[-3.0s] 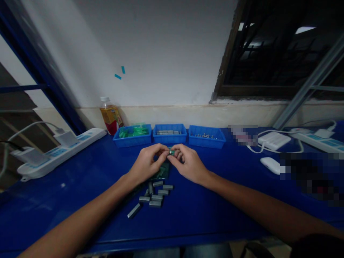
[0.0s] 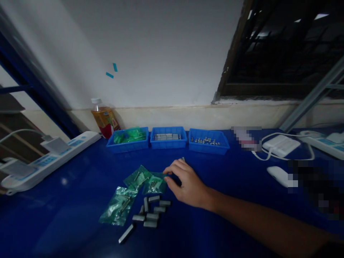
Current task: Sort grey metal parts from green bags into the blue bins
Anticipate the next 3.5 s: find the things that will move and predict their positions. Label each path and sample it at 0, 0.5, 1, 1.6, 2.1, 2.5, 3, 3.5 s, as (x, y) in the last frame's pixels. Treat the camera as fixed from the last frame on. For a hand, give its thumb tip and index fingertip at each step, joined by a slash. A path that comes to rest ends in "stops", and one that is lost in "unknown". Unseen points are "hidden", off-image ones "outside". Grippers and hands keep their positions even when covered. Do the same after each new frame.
green plastic bag: (156, 183) (157, 183) (157, 188) (167, 167) (164, 164) (175, 163) (134, 127) hidden
right hand: (167, 179)/(164, 178) (167, 178)/(165, 178) (166, 180)/(165, 179) (174, 163)/(173, 178) (176, 176)/(166, 170) (178, 164)/(174, 166) (174, 179)/(164, 169) (172, 180)/(165, 169)

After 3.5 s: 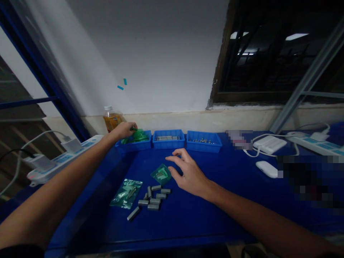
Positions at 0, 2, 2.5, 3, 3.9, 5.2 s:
green plastic bag: (161, 174) (171, 157) (168, 158) (162, 160) (143, 136) hidden
green plastic bag: (126, 193) (126, 193) (126, 193) (126, 193) (126, 193) (159, 167)
pile of grey metal parts: (154, 200) (154, 200) (154, 200) (154, 200) (149, 207) (177, 184)
right hand: (171, 168)/(165, 160) (176, 158)/(172, 155) (175, 160)/(170, 155) (173, 174)/(160, 167) (143, 249)/(136, 189) (177, 169)/(178, 169)

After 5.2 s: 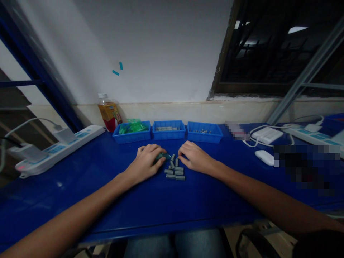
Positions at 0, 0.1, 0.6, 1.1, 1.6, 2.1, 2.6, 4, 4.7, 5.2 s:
green plastic bag: (161, 156) (159, 153) (160, 142) (174, 146) (137, 115) (136, 125) hidden hidden hidden hidden
grey metal part: (173, 158) (173, 158) (173, 158) (173, 158) (173, 158) (173, 158) (173, 158) (172, 150) (175, 127) hidden
left hand: (165, 159)/(166, 154) (163, 158)/(162, 148) (162, 143)/(163, 143) (170, 146)/(172, 152) (133, 112)/(136, 110) (130, 128)/(136, 125) (162, 144)/(166, 136) (169, 150)/(170, 152) (167, 155)/(164, 152) (167, 151)/(165, 151)
right hand: (178, 158)/(179, 159) (178, 157)/(179, 158) (191, 131)/(189, 136) (183, 150)/(171, 144) (179, 156)/(171, 143) (180, 152)/(176, 147) (184, 152)/(179, 151) (174, 153)/(173, 152) (176, 127)/(176, 125) (181, 139)/(181, 140)

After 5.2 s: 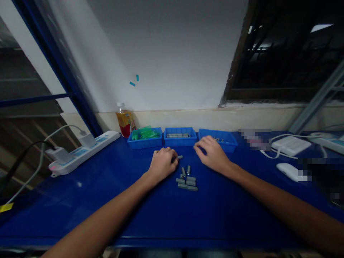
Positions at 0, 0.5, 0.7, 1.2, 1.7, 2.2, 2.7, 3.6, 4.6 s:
grey metal part: (180, 157) (188, 157) (187, 157) (187, 157) (188, 128) (178, 128) (170, 134) hidden hidden
left hand: (178, 158)/(176, 158) (185, 159)/(184, 158) (185, 161)/(186, 156) (184, 156)/(183, 158) (184, 167)/(186, 168) (175, 176)/(184, 172) (176, 169)/(183, 169) (185, 156)/(183, 161) (188, 154)/(184, 160)
right hand: (193, 147)/(193, 148) (189, 160)/(187, 158) (188, 159)/(186, 160) (188, 159)/(187, 158) (190, 131)/(190, 131) (179, 129)/(181, 129) (174, 136)/(172, 134) (188, 162)/(186, 159) (189, 158)/(187, 159)

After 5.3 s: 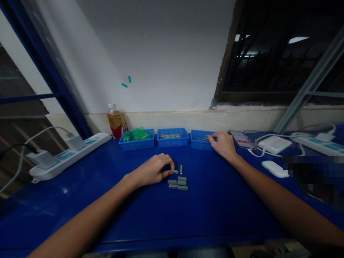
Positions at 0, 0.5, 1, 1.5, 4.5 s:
grey metal part: (175, 171) (173, 161) (177, 161) (177, 158) (179, 159)
left hand: (173, 172)/(174, 171) (177, 163)/(173, 162) (178, 163)/(177, 159) (176, 160)/(175, 156) (176, 158)/(177, 163)
right hand: (209, 136)/(211, 141) (177, 169)/(173, 164) (180, 161)/(178, 161) (179, 161)/(178, 160) (182, 166)/(181, 154)

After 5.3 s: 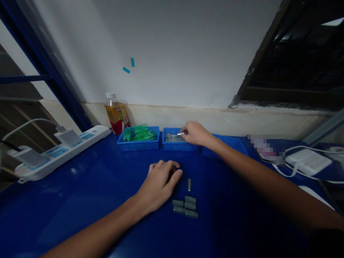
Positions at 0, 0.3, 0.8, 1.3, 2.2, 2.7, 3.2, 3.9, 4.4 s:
grey metal part: (178, 203) (178, 203) (179, 197) (180, 192) (186, 180) (182, 174) (184, 136) hidden hidden
grey metal part: (179, 210) (179, 210) (179, 210) (179, 210) (179, 210) (179, 210) (180, 197) (180, 179) (192, 141)
left hand: (182, 172)/(182, 171) (184, 175)/(182, 178) (186, 210)/(185, 193) (179, 201)/(177, 198) (183, 189)/(185, 181) (180, 174)/(178, 176) (179, 194)/(178, 189) (179, 172)/(175, 176) (192, 199)/(192, 182)
right hand: (183, 136)/(182, 137) (178, 137)/(178, 137) (176, 134)/(176, 133) (190, 190)/(190, 190) (189, 184)/(190, 188) (185, 181)/(186, 178) (184, 138)/(185, 136) (182, 179)/(179, 173) (192, 139)/(193, 137)

